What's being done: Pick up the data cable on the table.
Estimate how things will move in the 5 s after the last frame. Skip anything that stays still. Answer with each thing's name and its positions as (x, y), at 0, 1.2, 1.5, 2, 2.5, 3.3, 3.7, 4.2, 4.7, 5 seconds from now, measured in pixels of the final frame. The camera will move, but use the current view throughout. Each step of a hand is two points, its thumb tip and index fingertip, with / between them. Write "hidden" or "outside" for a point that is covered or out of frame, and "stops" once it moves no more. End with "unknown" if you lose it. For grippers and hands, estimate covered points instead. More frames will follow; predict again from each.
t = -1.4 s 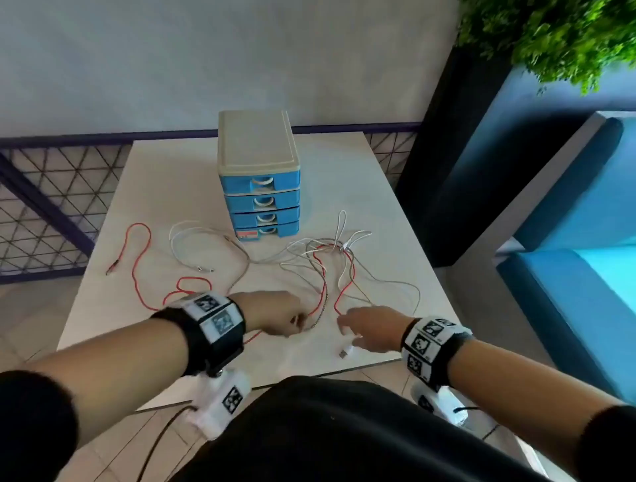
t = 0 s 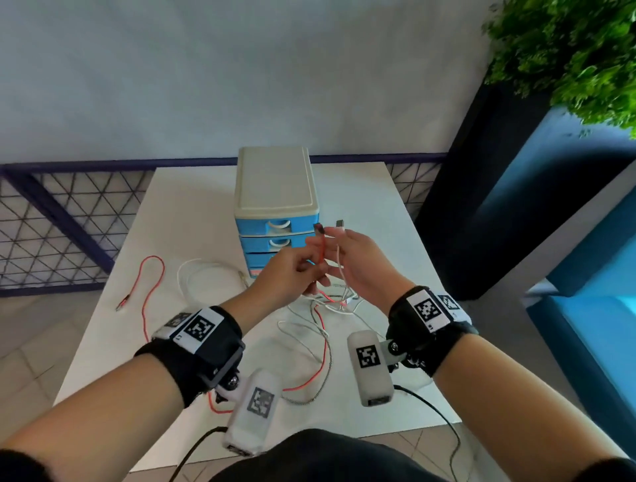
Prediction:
bundle of red and white data cables: (326, 296) (304, 307) (309, 304) (319, 297) (311, 293) (311, 277) (313, 262) (313, 258) (301, 271) (303, 282)
left hand: (327, 264)/(327, 271) (300, 228)/(299, 227) (314, 215)/(308, 225) (339, 234)/(347, 231) (312, 222)/(318, 237) (312, 218)/(322, 233) (310, 203)/(325, 211) (307, 199)/(317, 215) (321, 222)/(326, 238) (333, 245)/(336, 267)
right hand: (334, 230)/(318, 234) (315, 216)/(302, 230) (319, 209)/(308, 227) (311, 206)/(299, 231) (338, 287)/(320, 282) (344, 230)/(341, 237) (324, 214)/(332, 225) (342, 276)/(341, 280) (340, 269)/(345, 284) (335, 260)/(332, 260)

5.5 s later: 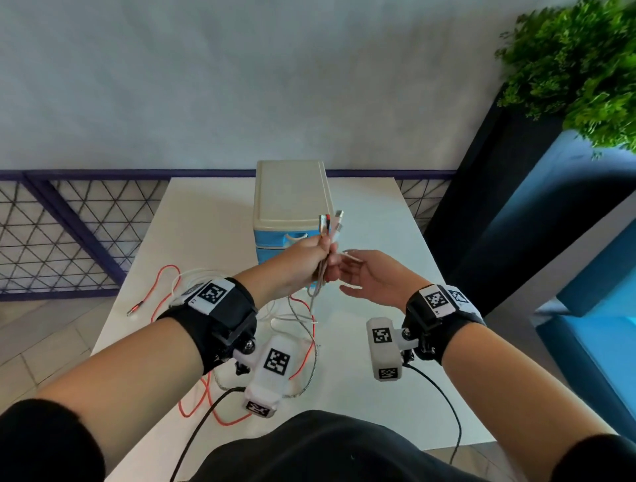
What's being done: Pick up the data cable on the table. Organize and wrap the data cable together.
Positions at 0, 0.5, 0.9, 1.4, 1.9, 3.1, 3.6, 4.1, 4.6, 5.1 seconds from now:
bundle of red and white data cables: (314, 283) (309, 274) (302, 273) (299, 265) (303, 277) (305, 278) (303, 284) stops
left hand: (330, 236)/(336, 254) (307, 221)/(317, 234) (290, 219)/(301, 233) (291, 211)/(306, 219) (305, 211)/(310, 212) (320, 232)/(326, 252) (320, 253)/(310, 278) (315, 289)/(305, 300) (300, 308)/(294, 302) (287, 284)/(287, 286)
right hand: (345, 256)/(332, 262) (328, 295)/(316, 276) (337, 241)/(332, 237) (328, 200)/(332, 220) (310, 205)/(310, 228) (310, 191)/(298, 220) (321, 194)/(316, 214) (328, 194)/(322, 214) (339, 181)/(334, 202) (352, 176)/(347, 196)

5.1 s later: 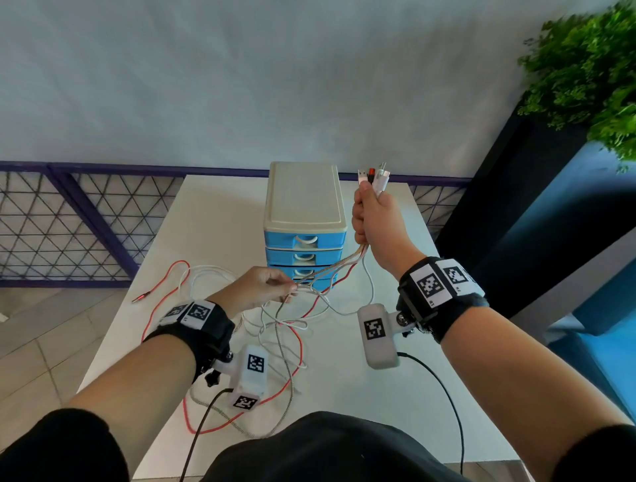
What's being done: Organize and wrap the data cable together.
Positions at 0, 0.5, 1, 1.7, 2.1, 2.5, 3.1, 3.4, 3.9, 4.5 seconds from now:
bundle of red and white data cables: (310, 288) (313, 293) (313, 279) (330, 264) (328, 267) (335, 272) (339, 270) (336, 270) (334, 261) (315, 258)
left hand: (294, 286)/(294, 288) (292, 307)/(287, 309) (264, 315)/(260, 313) (358, 257)/(351, 273) (344, 258)/(338, 284) (346, 252)/(340, 286) (331, 271)/(320, 274) (333, 273)/(325, 261) (344, 262)/(320, 238) (316, 271)/(315, 229)
right hand: (365, 181)/(359, 201) (355, 190)/(351, 209) (370, 158)/(365, 178) (343, 173)/(336, 195) (373, 166)/(365, 183) (375, 168)/(366, 187) (323, 213)/(324, 228) (319, 227)/(310, 245) (319, 223)/(321, 243) (318, 247)/(323, 256)

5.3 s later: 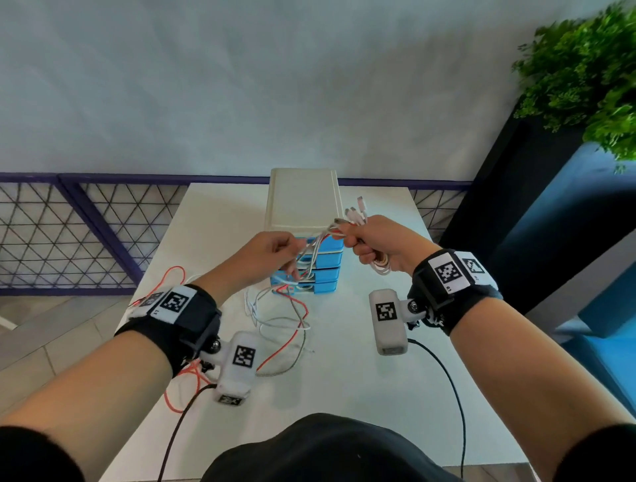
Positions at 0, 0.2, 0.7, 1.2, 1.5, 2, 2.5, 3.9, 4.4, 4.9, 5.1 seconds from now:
bundle of red and white data cables: (316, 250) (318, 251) (318, 253) (325, 246) (324, 246) (316, 247) (342, 246) (335, 269) (343, 257) (334, 270) (322, 269)
left hand: (303, 241)/(295, 261) (288, 236)/(280, 257) (281, 260)/(268, 290) (320, 246)/(319, 238) (326, 242)/(316, 259) (304, 249)/(292, 270) (327, 253)/(320, 264) (325, 302)/(313, 306) (280, 311)/(266, 320) (314, 324)/(319, 269) (336, 285)/(323, 301)
right hand: (344, 226)/(343, 236) (352, 222)/(351, 229) (361, 218)/(359, 227) (336, 241)/(341, 248) (330, 248)/(337, 266) (346, 238)/(351, 253) (344, 229)/(345, 244) (361, 179)/(351, 205) (372, 158)/(363, 186) (342, 176)/(339, 206) (321, 183)/(320, 210)

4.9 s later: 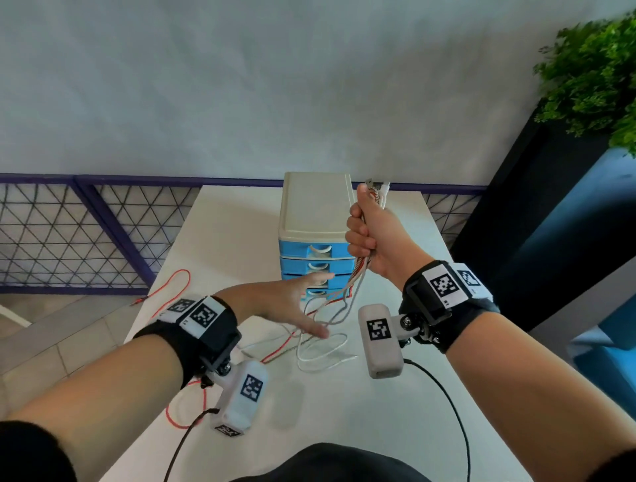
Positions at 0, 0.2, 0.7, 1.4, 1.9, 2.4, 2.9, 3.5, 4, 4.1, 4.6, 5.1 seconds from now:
bundle of red and white data cables: (352, 278) (340, 278) (337, 290) (321, 292) (323, 281) (334, 268) (327, 269) (336, 262) (347, 274) (352, 273) (359, 273) (328, 287)
left hand: (331, 333)/(334, 276) (354, 294)/(340, 310) (298, 294)/(284, 320) (302, 272)/(300, 276) (310, 276)/(292, 292) (298, 273)/(285, 292) (331, 276)/(326, 284) (341, 292)/(329, 318) (315, 312)/(305, 320) (301, 316)/(292, 326) (293, 276)/(284, 294) (297, 255)/(293, 265)
right hand: (361, 182)/(358, 213) (340, 189)/(338, 217) (351, 202)/(349, 226) (304, 258)/(285, 277) (297, 269)/(304, 288) (325, 239)/(327, 263) (310, 228)/(302, 260) (341, 217)/(336, 240) (354, 209)/(358, 238) (365, 205)/(369, 232) (345, 230)/(349, 245) (302, 265)/(291, 276)

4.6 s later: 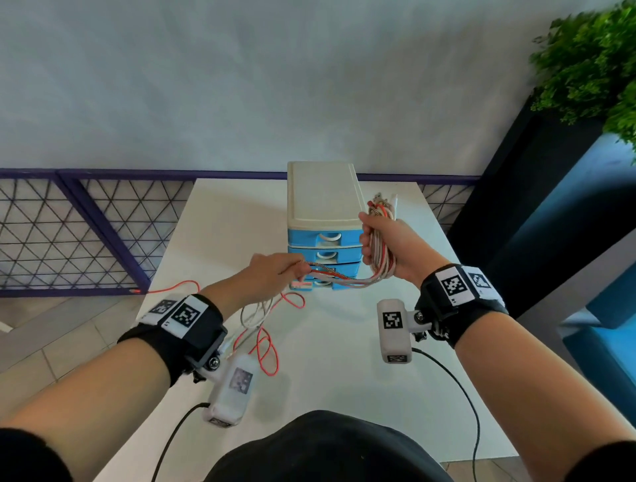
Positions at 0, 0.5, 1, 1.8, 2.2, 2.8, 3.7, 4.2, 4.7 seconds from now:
bundle of red and white data cables: (376, 258) (346, 273) (357, 267) (373, 254) (362, 266) (368, 257) (355, 253) (354, 249) (372, 249)
left hand: (307, 264)/(299, 282) (312, 242)/(309, 252) (313, 262)/(309, 269) (291, 280)/(289, 295) (327, 264)/(325, 260) (308, 242)/(316, 270) (346, 267)/(341, 266) (348, 288)/(341, 298) (331, 292)/(337, 301)
right hand: (360, 215)/(366, 230) (320, 251)/(307, 263) (330, 265)/(330, 271) (355, 249)/(356, 250) (332, 261)/(332, 264) (350, 242)/(346, 246) (329, 232)/(339, 246) (357, 209)/(352, 223) (384, 199)/(387, 220)

